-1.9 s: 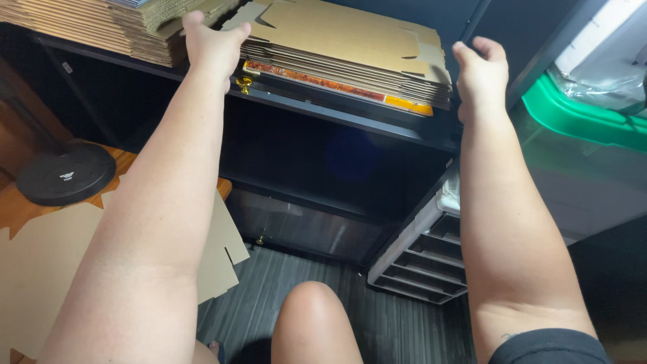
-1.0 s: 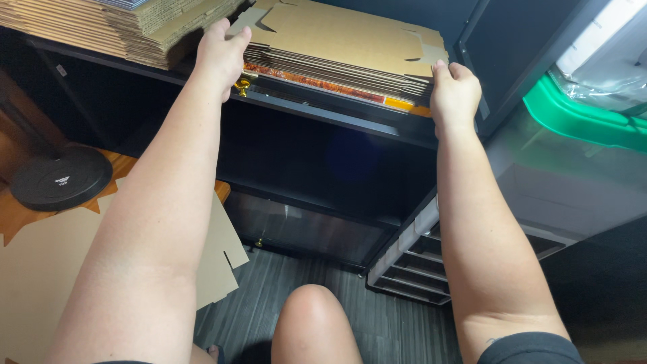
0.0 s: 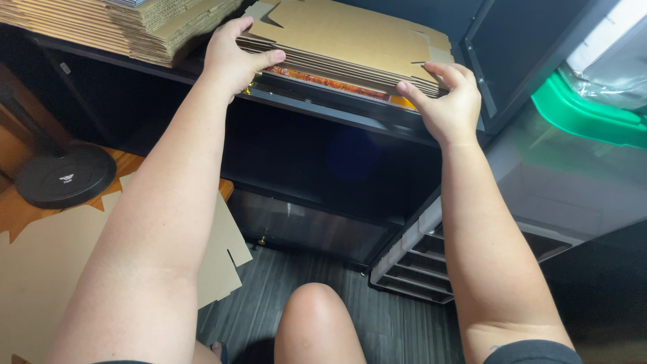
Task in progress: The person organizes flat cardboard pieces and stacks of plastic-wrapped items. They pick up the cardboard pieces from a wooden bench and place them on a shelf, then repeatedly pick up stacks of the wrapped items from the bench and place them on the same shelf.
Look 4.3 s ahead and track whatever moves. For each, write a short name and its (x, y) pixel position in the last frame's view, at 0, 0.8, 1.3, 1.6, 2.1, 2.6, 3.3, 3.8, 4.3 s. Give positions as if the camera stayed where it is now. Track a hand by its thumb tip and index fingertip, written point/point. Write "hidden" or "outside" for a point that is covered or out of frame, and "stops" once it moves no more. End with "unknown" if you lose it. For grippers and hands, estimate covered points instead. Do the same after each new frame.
flat die-cut cardboard box blank: (81, 275) (81, 275) (105, 262) (109, 264) (104, 270) (114, 268) (128, 261) (102, 256) (133, 246)
left hand: (282, 57)/(250, 18) (57, 247)/(37, 242) (52, 341)/(6, 347) (30, 349)/outside outside (5, 354)/outside (54, 325)/(42, 310) (126, 271)/(126, 265) (136, 276)/(135, 263)
right hand: (400, 84)/(424, 67) (309, 160)/(304, 153) (241, 242)/(252, 231) (238, 245)/(243, 233) (247, 239)/(247, 245) (252, 236)/(252, 237) (258, 205)/(254, 192) (173, 253)/(155, 245) (167, 322)/(165, 297)

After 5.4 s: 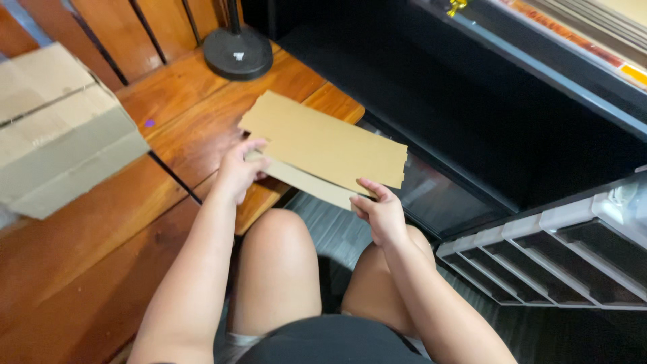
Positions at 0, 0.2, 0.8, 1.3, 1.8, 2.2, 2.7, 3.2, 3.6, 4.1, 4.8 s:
flat die-cut cardboard box blank: (323, 150) (328, 156) (417, 91) outside outside outside outside outside outside outside outside
left hand: (271, 163)/(262, 143) (274, 177)/(268, 154) (322, 146)/(313, 103) outside outside outside outside outside outside outside (318, 184)/(313, 173)
right hand: (353, 199)/(362, 181) (362, 203)/(371, 180) (493, 196)/(511, 158) outside outside outside outside outside outside outside (427, 148)/(430, 143)

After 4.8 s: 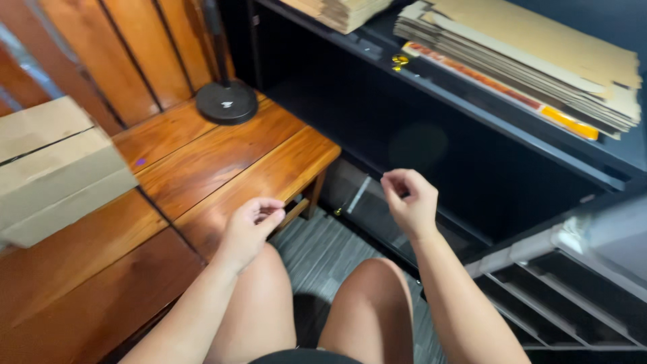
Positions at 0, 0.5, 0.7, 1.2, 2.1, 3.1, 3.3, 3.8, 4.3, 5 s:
thick stack of clear plastic bag packs: hidden outside outside outside outside outside outside outside (185, 233) (254, 221)
left hand: (283, 213)/(280, 203) (139, 266)/(135, 259) (26, 266)/(19, 267) outside outside outside outside outside/(2, 326) (189, 257)/(199, 228) (204, 225)/(214, 206)
right hand: (384, 180)/(385, 175) (344, 240)/(345, 233) (347, 238)/(348, 231) (345, 239)/(347, 234) (343, 238)/(345, 234) (343, 232)/(346, 225) (343, 223)/(344, 217) (231, 258)/(230, 223) (241, 305)/(243, 229) (293, 241)/(298, 221)

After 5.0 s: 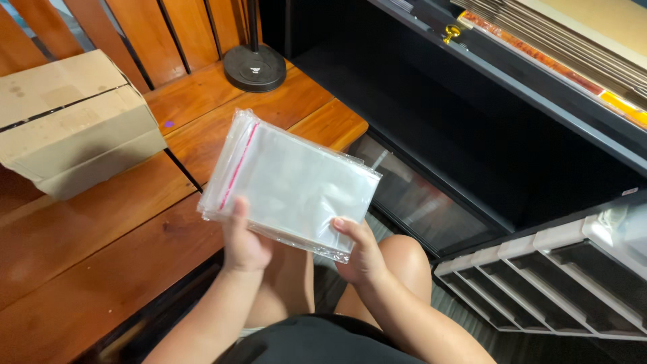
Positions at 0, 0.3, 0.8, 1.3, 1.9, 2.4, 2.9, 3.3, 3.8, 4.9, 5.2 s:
thick stack of clear plastic bag packs: (291, 190) (300, 189) (334, 188) (341, 187) (320, 135) (311, 126) stops
left hand: (242, 191)/(248, 173) (199, 192)/(219, 160) (247, 186)/(250, 159) (270, 199)/(267, 156) (290, 136)/(280, 123) (292, 122)/(265, 116) (302, 181)/(298, 172) (321, 237)/(305, 233) (328, 239)/(312, 231) (318, 245)/(306, 246) (320, 230)/(318, 228)
right hand: (329, 214)/(332, 194) (346, 208)/(342, 196) (385, 221)/(357, 199) (390, 206)/(370, 189) (359, 137)/(352, 141) (342, 130)/(351, 134) (376, 155)/(383, 154) (384, 234)/(382, 234) (418, 253)/(420, 258) (422, 262)/(418, 261) (418, 259)/(415, 255)

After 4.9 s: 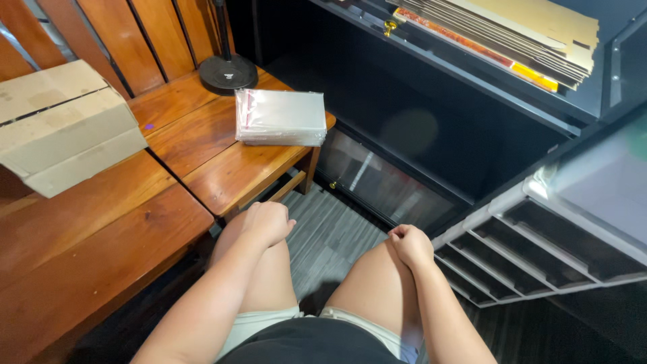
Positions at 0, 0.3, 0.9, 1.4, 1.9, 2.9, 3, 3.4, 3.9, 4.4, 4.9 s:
thin pack of clear bags with pink strip: (281, 111) (281, 111) (281, 111) (280, 110) (280, 109) (287, 116) (289, 116) (306, 103) outside outside outside
left hand: (293, 223)/(282, 227) (294, 211)/(293, 210) (251, 150)/(251, 144) (252, 143)/(249, 129) (248, 138)/(249, 128) (253, 143)/(252, 132) (254, 141)/(253, 131) (264, 124)/(263, 116) (356, 16)/(354, 17) outside outside
right hand: (392, 236)/(389, 237) (389, 235)/(386, 231) (344, 180)/(345, 176) (316, 140)/(319, 122) (315, 135)/(318, 121) (318, 143)/(322, 131) (319, 142)/(322, 130) (338, 133)/(340, 123) (459, 57)/(466, 40) (544, 16)/(558, 2) (537, 22)/(547, 16)

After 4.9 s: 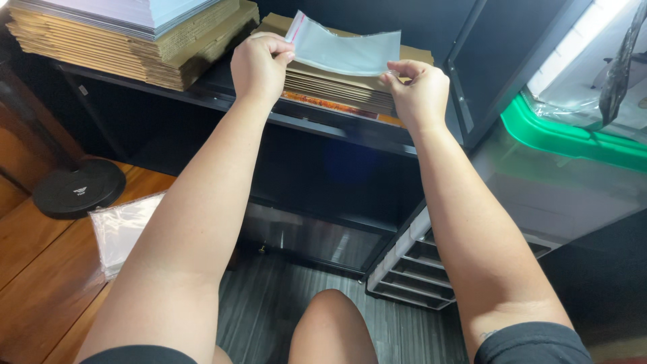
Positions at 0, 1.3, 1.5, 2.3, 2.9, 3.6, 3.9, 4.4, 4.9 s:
thin pack of clear bags with pink strip: (344, 51) (330, 88) stops
thin pack of clear bags with small label: (126, 227) (126, 227) (126, 227) (126, 227) (126, 227) (126, 227) (126, 227) (107, 236) (85, 250)
left hand: (291, 54)/(294, 50) (239, 145)/(238, 129) (196, 196)/(196, 184) (149, 263)/(112, 243) (144, 262)/(118, 244) (145, 264)/(118, 246) (145, 263)/(120, 246) (144, 265)/(124, 251) (135, 265)/(124, 255)
right hand: (383, 74)/(388, 65) (317, 129)/(317, 126) (280, 160)/(278, 159) (203, 235)/(204, 204) (206, 232)/(205, 208) (208, 233)/(204, 211) (210, 232)/(208, 211) (213, 231)/(210, 212) (215, 226)/(213, 213)

